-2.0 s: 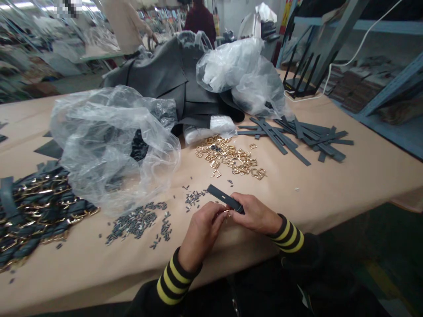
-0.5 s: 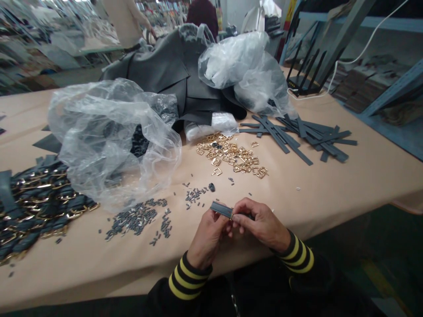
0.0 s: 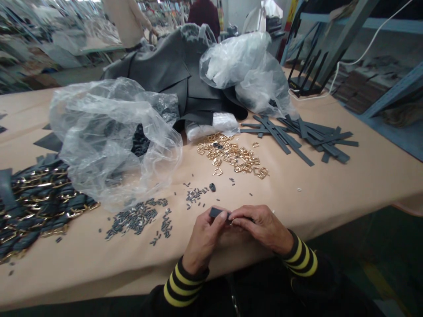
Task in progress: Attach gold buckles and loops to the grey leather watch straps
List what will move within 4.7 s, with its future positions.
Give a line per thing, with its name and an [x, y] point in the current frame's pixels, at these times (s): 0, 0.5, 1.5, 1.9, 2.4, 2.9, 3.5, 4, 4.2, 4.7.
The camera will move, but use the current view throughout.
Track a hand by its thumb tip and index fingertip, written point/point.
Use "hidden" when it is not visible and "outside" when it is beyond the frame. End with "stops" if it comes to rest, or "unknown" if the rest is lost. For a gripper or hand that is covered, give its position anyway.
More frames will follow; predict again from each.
grey leather watch strap: [231, 217] [233, 217] [235, 218] [238, 225] [229, 216] [218, 209] [234, 201] [235, 199] [235, 198] [233, 195]
gold buckle: [229, 220] [230, 218] [233, 217] [228, 223] [208, 216] [200, 211] [209, 214] [211, 215] [211, 215] [208, 211]
wide grey leather loop: [213, 188] [213, 188] [213, 188] [213, 188] [210, 188] [219, 197] [224, 209] [220, 213] stops
left hand: [229, 216]/[233, 218] [228, 213]/[229, 219] [230, 222]/[234, 219] [234, 227]/[230, 228] [217, 216]/[209, 221] [208, 211]/[201, 214] [217, 213]/[213, 210] [220, 215]/[216, 213] [219, 214]/[216, 212] [214, 208]/[212, 207]
right hand: [234, 222]/[229, 224] [234, 218]/[232, 221] [234, 219]/[239, 214] [236, 226]/[238, 222] [210, 189]/[214, 187] [224, 195]/[219, 198] [226, 208]/[226, 208] [225, 214]/[225, 211] [224, 215]/[225, 212] [218, 217]/[226, 215]

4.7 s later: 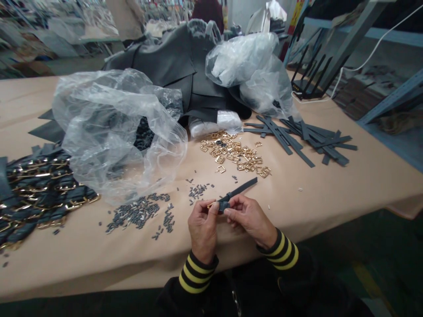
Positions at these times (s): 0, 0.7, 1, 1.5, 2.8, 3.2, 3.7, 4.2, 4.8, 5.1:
grey leather watch strap: [237, 191] [242, 194] [245, 203] [240, 220] [234, 215] [235, 212] [236, 212] [233, 214] [236, 214] [238, 217]
gold buckle: [211, 206] [218, 210] [218, 215] [220, 216] hidden hidden hidden hidden hidden hidden
wide grey leather loop: [223, 207] [225, 209] [226, 214] [233, 219] [226, 218] [224, 216] [222, 212] [220, 213] [222, 214] [226, 216]
left hand: [217, 203]/[216, 202] [225, 209]/[228, 204] [228, 215]/[226, 212] [229, 216]/[228, 214] [226, 218]/[228, 219] [227, 217]/[225, 214] [226, 213]/[225, 214] [226, 215]/[224, 217] [227, 217]/[228, 214] [227, 220]/[231, 215]
right hand: [223, 211]/[230, 210] [229, 209]/[228, 209] [232, 209]/[226, 212] [242, 225]/[247, 234] [232, 222]/[242, 231] [233, 219]/[240, 226] [231, 220]/[242, 224] [231, 218]/[238, 225] [233, 218]/[241, 223] [236, 222]/[240, 231]

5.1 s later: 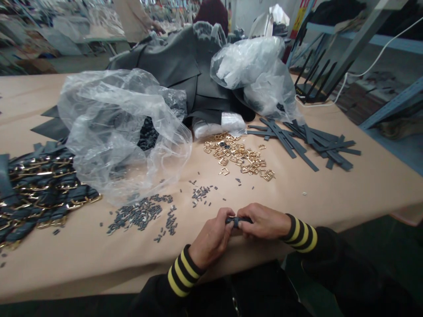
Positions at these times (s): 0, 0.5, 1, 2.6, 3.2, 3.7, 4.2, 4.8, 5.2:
grey leather watch strap: [240, 220] [238, 222] [238, 230] [240, 215] stops
wide grey leather loop: [230, 220] [229, 225] [229, 231] hidden [228, 209] stops
handful of dark leather loops: hidden hidden hidden [142, 125] [216, 155] [206, 164] stops
grey leather watch strap: hidden hidden hidden hidden hidden [276, 125] [262, 169] [253, 230] [257, 239]
left hand: [231, 224]/[235, 219] [235, 231]/[244, 223] [232, 240]/[235, 230] unknown
right hand: [241, 226]/[244, 236] [240, 226]/[245, 232] [239, 231]/[247, 235] [127, 131]/[129, 117] [208, 164]/[209, 141] [268, 138]/[269, 133] [267, 170]/[269, 172] [246, 225]/[247, 226] [236, 225]/[234, 221]

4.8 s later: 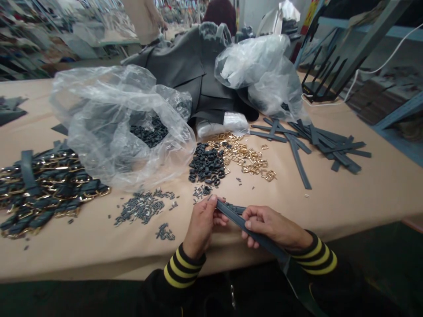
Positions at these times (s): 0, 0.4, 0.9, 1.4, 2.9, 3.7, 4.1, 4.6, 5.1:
grey leather watch strap: [250, 228] [253, 237] [245, 232] [245, 232] [229, 229] [228, 201] [232, 210] [237, 207] [257, 185]
left hand: [220, 196]/[226, 202] [221, 202]/[230, 210] [225, 212]/[228, 212] [214, 207]/[216, 209] [225, 216]/[225, 221] [217, 195]/[216, 200] [231, 213]/[227, 214] [238, 207]/[235, 213] [253, 177]/[250, 186]
right hand: [243, 223]/[244, 224] [233, 223]/[231, 219] [231, 221]/[230, 218] [231, 220]/[229, 220] [228, 231]/[222, 228] [230, 205]/[231, 215] [235, 218]/[240, 229] [234, 208]/[234, 210] [257, 188]/[256, 194]

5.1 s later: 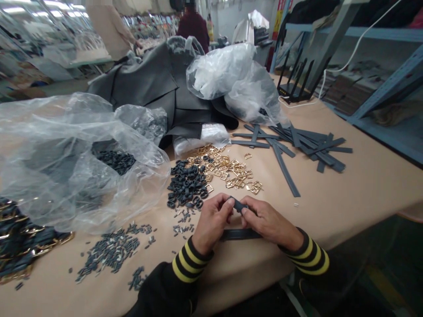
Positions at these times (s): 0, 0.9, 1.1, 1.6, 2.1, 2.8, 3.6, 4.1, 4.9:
grey leather watch strap: [241, 208] [262, 220] [249, 239] [232, 234] [227, 261] [223, 250] [221, 248] [225, 247] [223, 263]
gold buckle: hidden [227, 205] [224, 220] [214, 244] [205, 244] [219, 254] [220, 254] [223, 243] [217, 257]
left hand: [235, 200]/[233, 210] [232, 199]/[234, 201] [230, 224]/[227, 219] [218, 245]/[219, 246] [203, 244]/[205, 241] [222, 247]/[219, 249] [213, 246]/[215, 246] [219, 251]/[218, 251] [218, 268]/[218, 261]
right hand: [241, 211]/[241, 219] [245, 211]/[242, 211] [230, 225]/[228, 223] [227, 233]/[223, 234] [223, 264]/[220, 273] [222, 254]/[222, 250] [226, 253]/[225, 256] [225, 249]/[226, 246] [220, 264]/[219, 258]

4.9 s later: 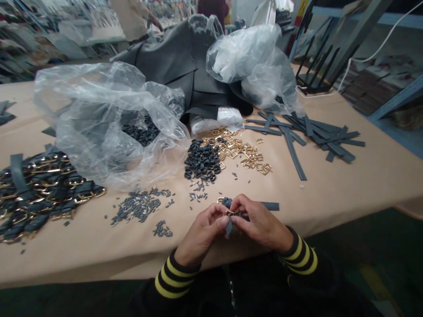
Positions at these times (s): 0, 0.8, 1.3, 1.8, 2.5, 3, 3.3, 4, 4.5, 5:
grey leather watch strap: [235, 217] [226, 217] [217, 200] [221, 190] [233, 195] [235, 193] [236, 192] [237, 212] [239, 213] [257, 193]
gold buckle: [229, 213] [213, 212] [201, 204] [198, 202] [210, 212] [212, 213] [213, 213] [216, 214] [218, 215] hidden
wide grey leather loop: hidden hidden [211, 180] [225, 190] [225, 205] [223, 212] [224, 209] [227, 212] [228, 214] hidden
left hand: [231, 218]/[230, 217] [221, 213]/[218, 216] [208, 200]/[207, 208] [207, 200]/[208, 205] [220, 212]/[219, 217] [221, 210]/[226, 215] [226, 210]/[228, 210] [229, 214]/[229, 219] [231, 216]/[231, 221] [243, 199]/[245, 194]
right hand: [231, 219]/[231, 214] [227, 219]/[230, 221] [214, 177]/[212, 181] [224, 190]/[225, 192] [231, 208]/[233, 211] [224, 215]/[223, 214] [223, 211]/[224, 210] [240, 219]/[245, 225] [238, 217]/[244, 224] [276, 163]/[277, 165]

